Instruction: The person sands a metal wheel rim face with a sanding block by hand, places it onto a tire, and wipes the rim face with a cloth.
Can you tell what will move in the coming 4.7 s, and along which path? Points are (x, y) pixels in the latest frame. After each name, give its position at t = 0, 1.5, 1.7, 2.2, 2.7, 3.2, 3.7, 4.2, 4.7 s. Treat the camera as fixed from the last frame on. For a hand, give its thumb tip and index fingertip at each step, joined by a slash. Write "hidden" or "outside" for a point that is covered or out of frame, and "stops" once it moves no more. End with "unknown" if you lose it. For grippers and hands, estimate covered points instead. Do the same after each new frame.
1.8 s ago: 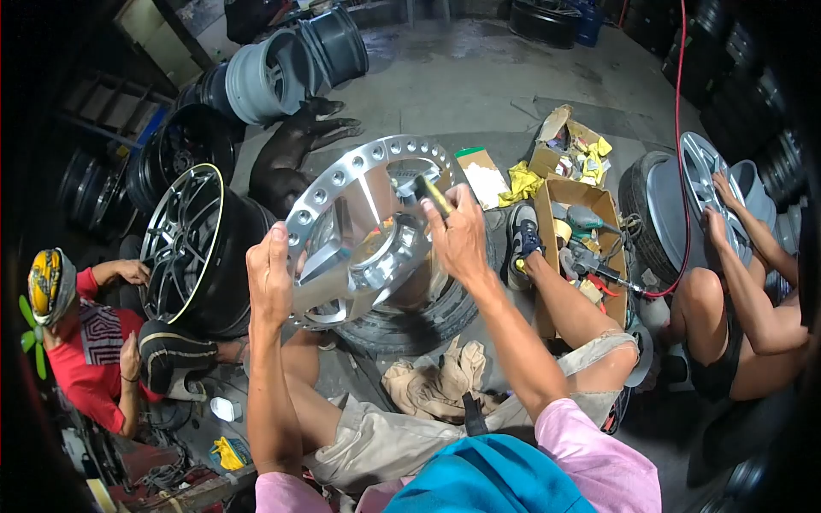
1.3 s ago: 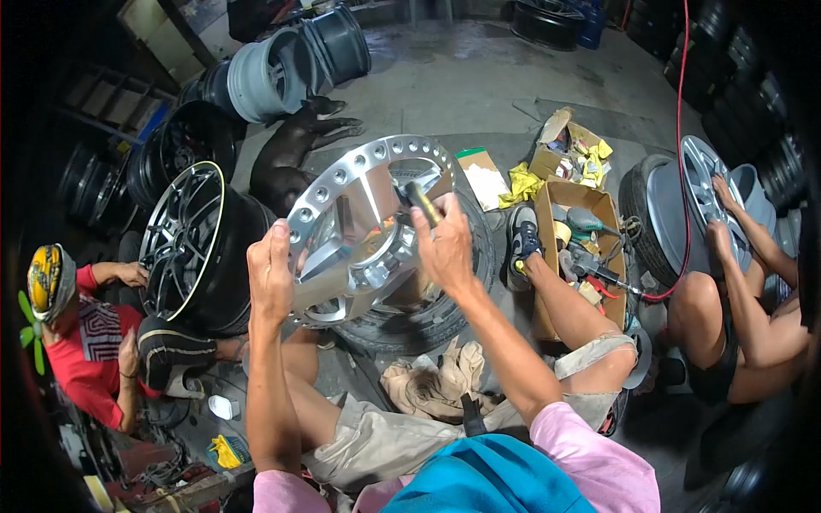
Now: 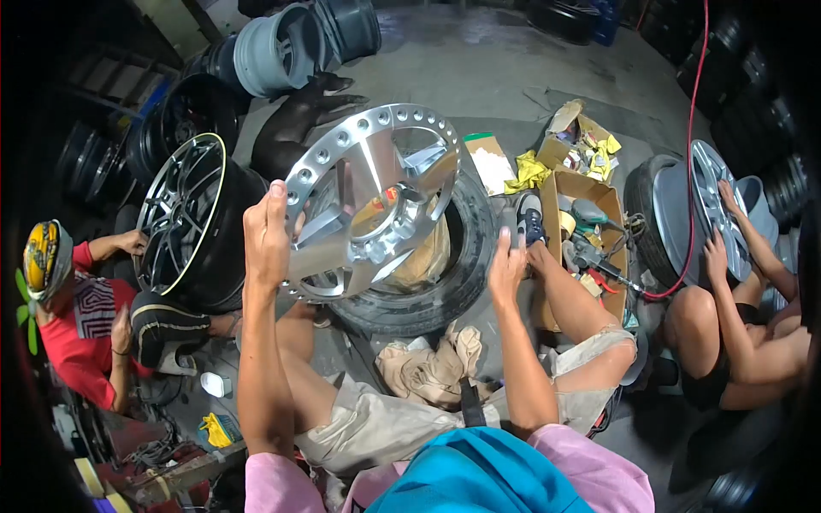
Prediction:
polished five-spoke wheel rim face: (377, 209) (379, 205) (382, 205) (380, 207) (353, 211) (339, 247) (345, 266) (359, 263) (370, 258)
small dark sanding block: (518, 236) hidden hidden (403, 302) (454, 293) (432, 323) (421, 329) (464, 274) (447, 305)
left hand: (273, 181)/(302, 206) (321, 158)/(328, 183) (323, 155)/(329, 184) (316, 141)/(325, 177) (261, 149)/(289, 180) (241, 234)/(267, 253) (263, 282)/(286, 295) (314, 302)/(352, 308) (350, 313)/(376, 329)
right hand: (503, 231)/(504, 237) (394, 318)/(399, 316) (390, 319)/(391, 308) (398, 309)/(405, 305) (453, 301)/(461, 287) (441, 317)/(422, 319) (424, 323)/(415, 324) (468, 267)/(456, 265) (454, 295)/(443, 291)

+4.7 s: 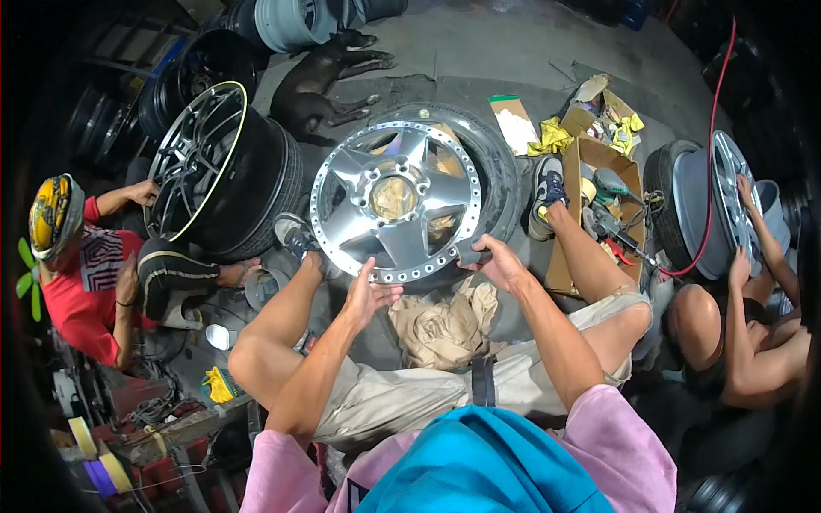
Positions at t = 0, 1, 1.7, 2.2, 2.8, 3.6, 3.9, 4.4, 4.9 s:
polished five-spoke wheel rim face: (394, 199) (410, 187) (409, 187) (407, 187) (416, 183) (424, 182) stops
small dark sanding block: (470, 253) (512, 225) (506, 241) (498, 262) (486, 276) hidden hidden hidden hidden
beige cloth: (467, 318) (467, 318) (467, 318) (467, 318) (467, 318) (453, 318) (444, 331) (444, 317) (442, 316)
left hand: (369, 256)/(393, 276) (464, 279)/(452, 279) (458, 274)/(442, 270) (448, 269)/(436, 259) (470, 251)/(455, 241) (460, 248)/(445, 238) (443, 318)/(451, 315) (448, 310)/(432, 305) (450, 308)/(439, 311)
right hand: (477, 242)/(466, 239) (509, 218)/(512, 221) (497, 245)/(508, 232) (492, 269)/(500, 258) (485, 291)/(490, 276) (447, 321)/(454, 323) (460, 322)/(469, 327) (469, 296)/(477, 296) (457, 331)/(457, 316)

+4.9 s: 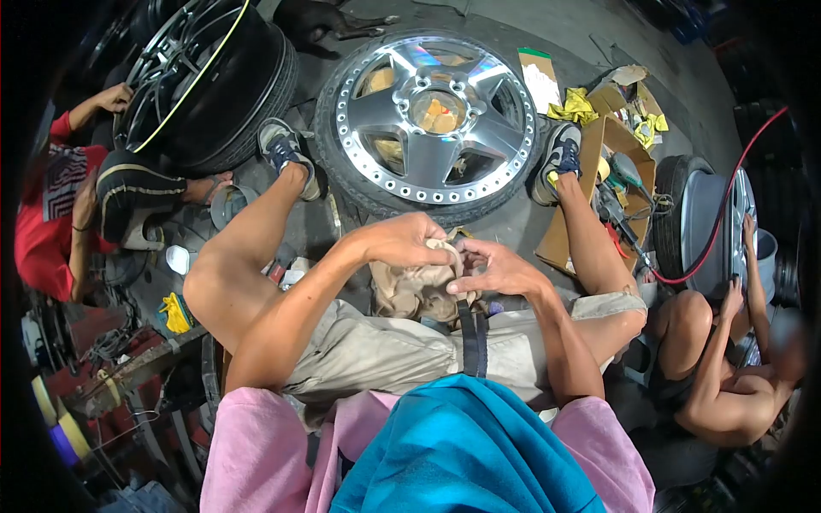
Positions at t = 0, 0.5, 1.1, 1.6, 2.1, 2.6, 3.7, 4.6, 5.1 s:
beige cloth: (440, 271) (505, 245) (448, 218) (405, 204) (401, 203) (390, 199) (399, 198) (441, 177) (481, 198)
left hand: (449, 262)/(434, 262) (446, 289)/(436, 271) (459, 322)/(467, 301) (453, 316)/(458, 298) (463, 331)/(469, 307) (434, 317)/(440, 295) (429, 322)/(433, 299) (415, 307)/(404, 288) (473, 329)/(468, 315)
right hand: (450, 289)/(450, 270) (538, 217)/(509, 207) (472, 232)/(455, 219) (430, 219)/(418, 209) (427, 215)/(415, 205) (419, 213)/(404, 202) (438, 213)/(423, 201) (487, 183)/(469, 164) (487, 214)/(485, 197)

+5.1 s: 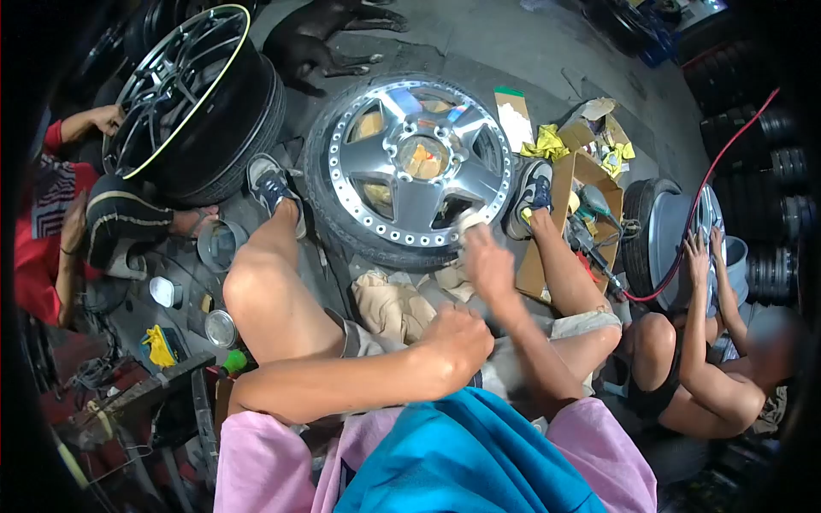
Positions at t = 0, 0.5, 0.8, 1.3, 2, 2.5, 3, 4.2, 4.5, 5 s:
beige cloth: (467, 241) (477, 236) (497, 216) (500, 203) (481, 192) (487, 196) (475, 186) (506, 253) (504, 228) (471, 227)
left hand: (466, 358)/(461, 347) (466, 363)/(459, 342) (474, 357)/(468, 335) (464, 332)/(458, 314) (467, 311)/(456, 288) (466, 319)/(455, 297) (467, 312)/(458, 289) (446, 290)/(427, 277) (383, 230)/(360, 228) (336, 164)/(341, 183)
right hand: (470, 254)/(468, 238) (477, 249)/(475, 234) (498, 205)/(498, 195) (501, 189)/(500, 181) (478, 204)/(476, 199) (487, 182)/(484, 174) (474, 189)/(471, 184) (526, 245)/(527, 230) (512, 211)/(516, 197) (472, 196)/(482, 191)

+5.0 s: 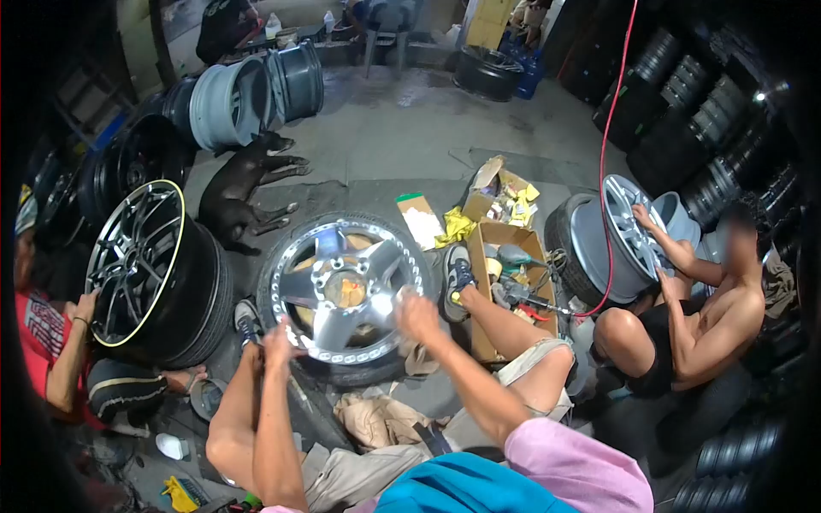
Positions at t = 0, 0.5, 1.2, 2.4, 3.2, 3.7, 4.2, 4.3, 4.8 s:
beige cloth: (405, 331) (421, 365) (410, 336) (421, 397) (454, 412) (514, 328) (497, 315) (494, 317) (480, 316)
left hand: (284, 316)/(293, 329) (301, 327)/(301, 330) (277, 314)/(299, 322) (263, 366)/(258, 370) (275, 382)/(264, 376) (245, 431)/(253, 427) unknown
right hand: (396, 306)/(403, 298) (427, 345)/(420, 346) (410, 331)/(409, 323) (417, 416)/(421, 385) (456, 436)/(453, 403) (524, 332)/(545, 289) (506, 299)/(512, 267) (508, 301)/(515, 273) (479, 308)/(474, 277)

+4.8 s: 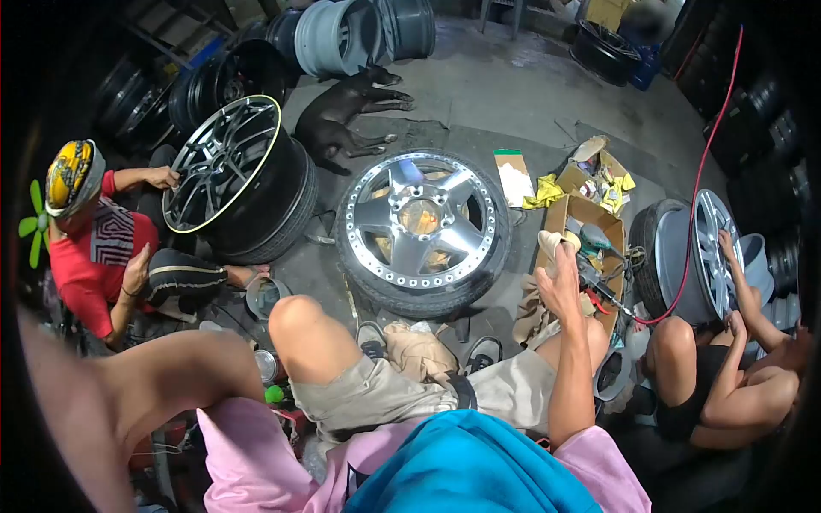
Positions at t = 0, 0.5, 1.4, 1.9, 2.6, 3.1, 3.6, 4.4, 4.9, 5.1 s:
polished five-spoke wheel rim face: (419, 218) (419, 218) (418, 217) (424, 220) (413, 210) (402, 206) (403, 205) (402, 207) (406, 212) (411, 213)
beige cloth: (543, 278) (520, 272) (485, 263) (428, 298) (460, 227) (460, 228) (459, 221) (457, 219) (492, 272) (473, 316)
left hand: (118, 421)/(55, 235) (305, 304)/(299, 295) (400, 224)/(383, 237) (411, 201)/(396, 194) (405, 179)/(394, 162) (379, 189)/(369, 177) (387, 188)/(377, 177) (386, 193)/(377, 180) (380, 193)/(372, 184) (393, 193)/(386, 182)
right hand: (543, 270)/(547, 237) (520, 280)/(517, 254) (472, 239)/(478, 227) (416, 280)/(422, 278) (458, 228)/(456, 219) (458, 228)/(455, 220) (460, 224)/(458, 217) (456, 220)/(452, 213) (500, 253)/(500, 237) (481, 313)/(484, 296)

